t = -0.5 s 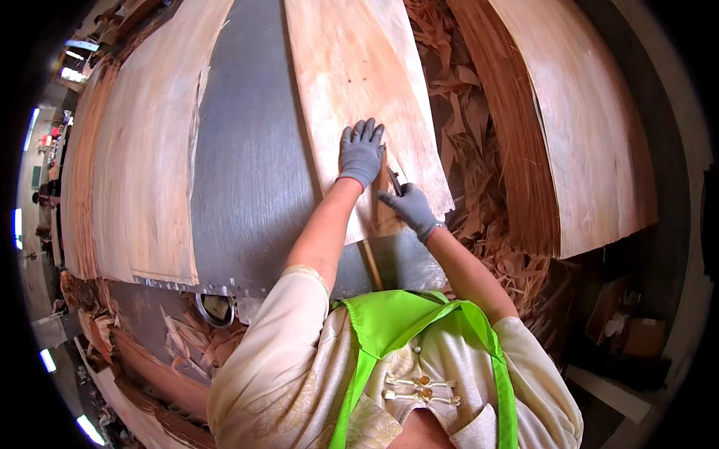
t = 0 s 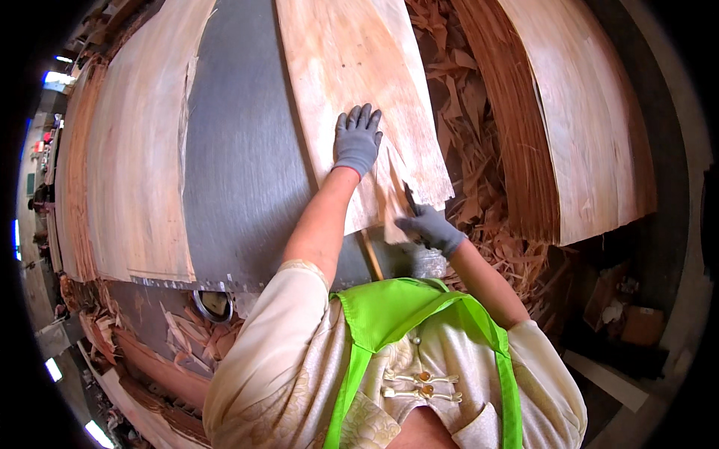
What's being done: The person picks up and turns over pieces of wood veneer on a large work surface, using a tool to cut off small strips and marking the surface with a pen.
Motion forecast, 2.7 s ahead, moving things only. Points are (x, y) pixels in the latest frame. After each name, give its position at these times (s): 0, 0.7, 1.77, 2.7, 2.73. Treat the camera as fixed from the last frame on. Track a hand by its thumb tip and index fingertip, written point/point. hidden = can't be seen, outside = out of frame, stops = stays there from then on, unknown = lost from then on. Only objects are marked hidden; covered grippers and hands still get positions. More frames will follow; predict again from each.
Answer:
long pale wood veneer sheet: (357, 84) (359, 77) outside (508, 49) (517, 53)
small dark cutting knife: (410, 199) (464, 181) (406, 111) (635, 167) (642, 176)
long wooden stick: (371, 255) (371, 253) (456, 207) hidden hidden
small veneer offcut strip: (394, 213) (452, 203) hidden hidden hidden
left hand: (380, 133)/(378, 111) (373, 263)/(353, 256) (470, 233)/(460, 223) (436, 266)/(431, 257) (437, 267)/(431, 257)
right hand: (399, 222)/(404, 224) (455, 191)/(462, 186) (412, 124)/(422, 127) (630, 184)/(614, 179) (638, 189)/(621, 184)

